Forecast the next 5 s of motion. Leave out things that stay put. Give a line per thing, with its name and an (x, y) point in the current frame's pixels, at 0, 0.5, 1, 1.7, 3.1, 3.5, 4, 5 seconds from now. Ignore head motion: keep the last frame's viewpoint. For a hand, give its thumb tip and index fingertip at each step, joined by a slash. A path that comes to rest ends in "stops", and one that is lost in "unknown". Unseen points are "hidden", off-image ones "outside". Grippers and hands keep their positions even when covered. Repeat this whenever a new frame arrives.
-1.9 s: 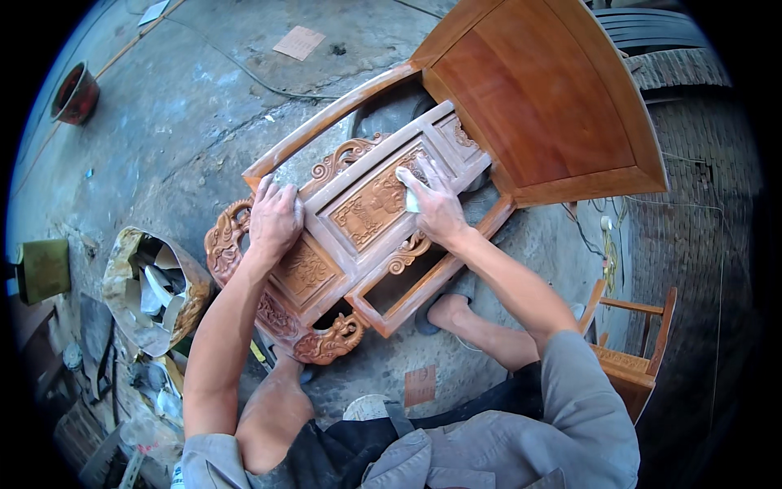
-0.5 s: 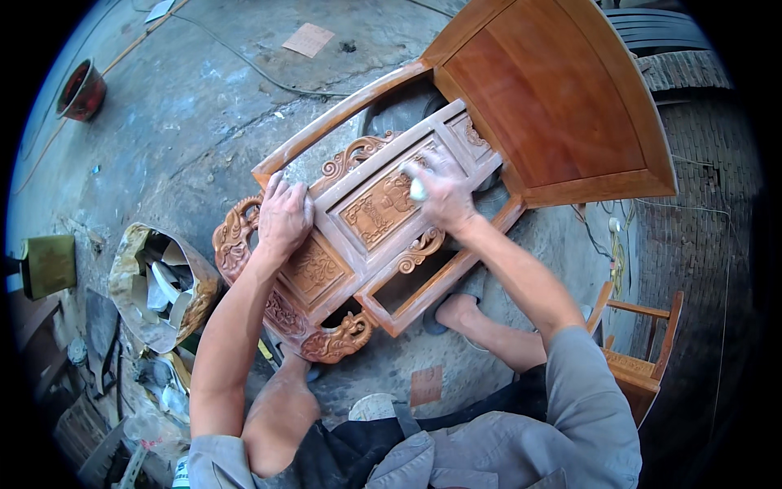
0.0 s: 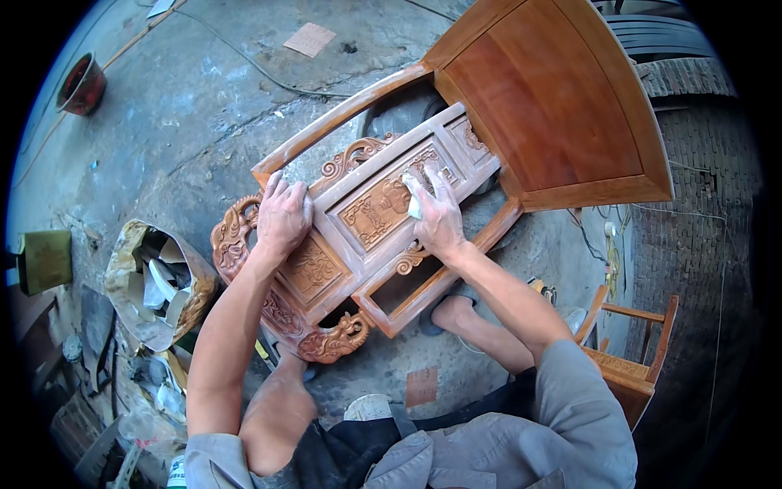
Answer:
folded pale sandpaper: (414, 203) (413, 215) (409, 210) (413, 227) (429, 236) (413, 241) (435, 227) (408, 250)
right hand: (420, 203)/(411, 174) (421, 217)/(406, 186) (417, 212)/(397, 183) (420, 231)/(408, 199) (431, 235)/(405, 216) (420, 238)/(398, 223) (427, 233)/(409, 218) (410, 249)/(386, 233)

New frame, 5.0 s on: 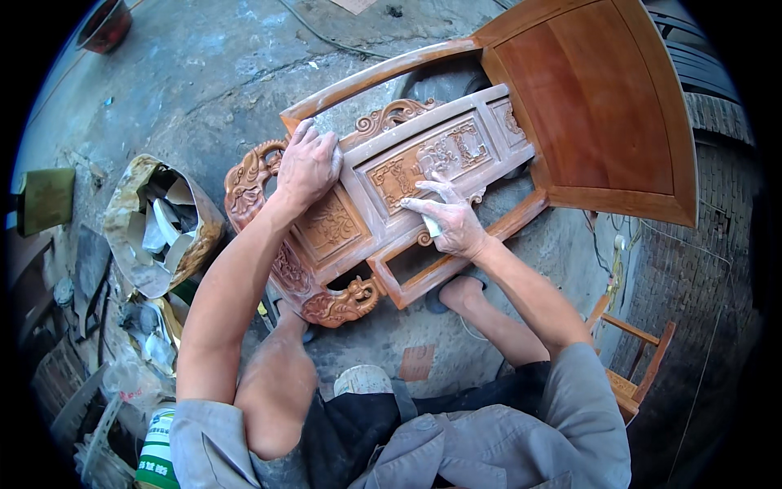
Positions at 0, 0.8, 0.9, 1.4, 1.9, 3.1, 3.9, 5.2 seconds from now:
folded pale sandpaper: (430, 222) (415, 243) (393, 230) (388, 221) (383, 225) (423, 260) (424, 265) (377, 208)
left hand: (334, 148)/(331, 144) (337, 147)/(332, 145) (337, 149)/(331, 145) (338, 147)/(332, 145) (336, 147)/(331, 145) (398, 244)/(393, 235) (441, 254)/(424, 225) (387, 205)/(392, 186)
right hand: (432, 221)/(411, 201) (412, 234)/(395, 210) (399, 229)/(386, 201) (395, 220)/(382, 189) (384, 214)/(374, 182) (444, 228)/(442, 223) (430, 254)/(425, 272) (544, 188)/(542, 187)

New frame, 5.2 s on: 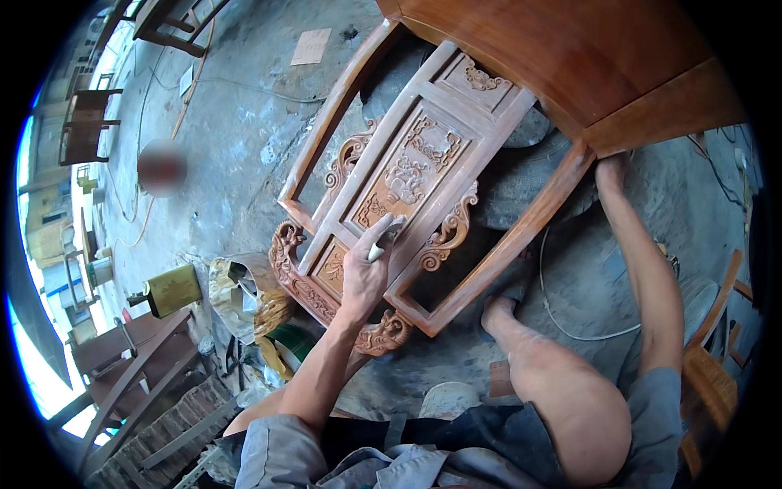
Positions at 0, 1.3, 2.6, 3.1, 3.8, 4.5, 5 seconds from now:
folded pale sandpaper: (380, 246) (401, 250) (410, 239) (404, 235) (403, 240) (394, 216) (384, 206)
left hand: (389, 239)/(392, 218) (398, 251)/(397, 214) (399, 246)/(397, 207) (396, 237)/(401, 202) (394, 244)/(395, 204) (385, 227)/(385, 189) (375, 217)/(378, 176)

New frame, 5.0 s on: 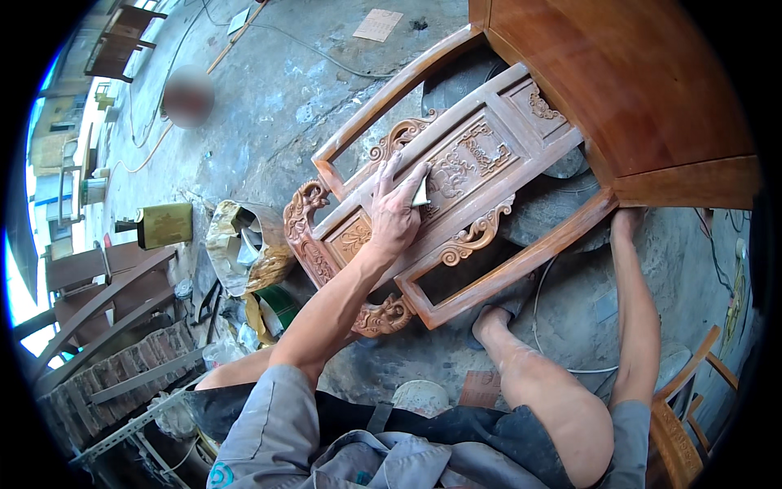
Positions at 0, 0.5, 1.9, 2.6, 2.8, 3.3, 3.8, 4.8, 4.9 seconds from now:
folded pale sandpaper: (420, 193) (422, 202) (413, 235) (415, 224) (423, 237) (415, 241) (406, 241) (414, 225) (396, 222)
left hand: (408, 201)/(424, 164) (408, 213)/(419, 173) (401, 244)/(408, 205) (402, 234)/(410, 197) (403, 238)/(413, 202) (400, 240)/(408, 208) (394, 233)/(408, 208) (403, 222)/(429, 198) (400, 220)/(428, 197)

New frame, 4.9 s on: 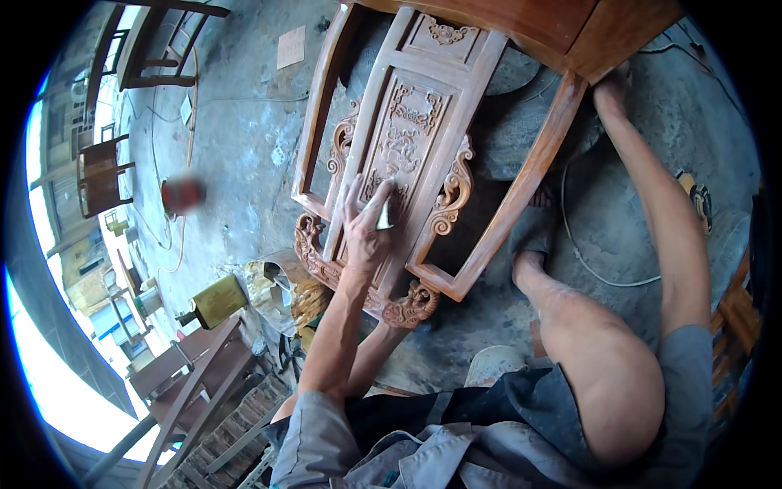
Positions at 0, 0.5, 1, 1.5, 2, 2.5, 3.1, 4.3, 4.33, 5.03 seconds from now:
folded pale sandpaper: (385, 215) (444, 187) (416, 229) (462, 219) (465, 240) (459, 245) (449, 237) (469, 194) (471, 198) (466, 236)
left hand: (390, 211)/(401, 178) (437, 189)/(431, 152) (422, 231)/(422, 194) (446, 235)/(455, 189) (459, 243)/(465, 200) (456, 248)/(462, 208) (440, 228)/(456, 195) (457, 208)/(457, 158) (459, 209)/(456, 158) (460, 242)/(455, 195)

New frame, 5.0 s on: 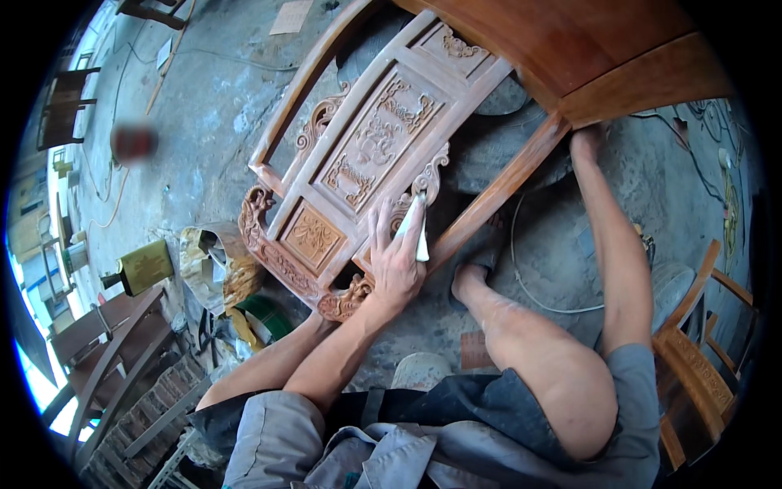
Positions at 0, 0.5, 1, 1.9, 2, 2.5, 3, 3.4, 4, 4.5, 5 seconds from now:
folded pale sandpaper: (420, 238) (408, 227) (388, 244) (385, 248) (365, 263) (414, 235) (370, 256) (373, 256) (377, 263) (362, 281) (379, 270)
left hand: (411, 243)/(419, 197) (405, 230)/(409, 197) (380, 247)/(398, 210) (379, 258)/(395, 217) (362, 265)/(378, 231) (404, 245)/(429, 214) (364, 265)/(384, 239) (361, 269)/(384, 241) (371, 272)/(383, 237) (371, 286)/(368, 250) (373, 279)/(379, 241)

